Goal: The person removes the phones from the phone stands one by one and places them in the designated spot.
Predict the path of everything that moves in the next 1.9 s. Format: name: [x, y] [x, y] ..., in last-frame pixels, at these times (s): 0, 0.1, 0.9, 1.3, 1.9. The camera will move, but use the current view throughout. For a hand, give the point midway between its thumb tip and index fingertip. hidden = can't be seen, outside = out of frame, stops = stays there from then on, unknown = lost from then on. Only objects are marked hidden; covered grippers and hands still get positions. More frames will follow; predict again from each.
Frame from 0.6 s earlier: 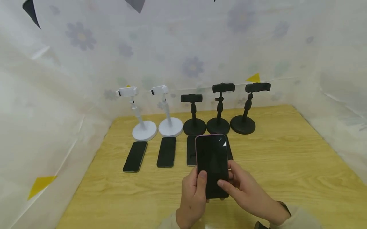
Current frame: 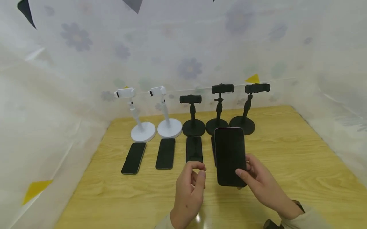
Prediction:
black smartphone with pink edge: [231, 157] [235, 154] [252, 149] [253, 151] [250, 148]
left hand: [207, 170] [205, 170] [199, 173] [202, 173] [202, 174]
right hand: [237, 164] [241, 161] [258, 153] [260, 154] [254, 156]

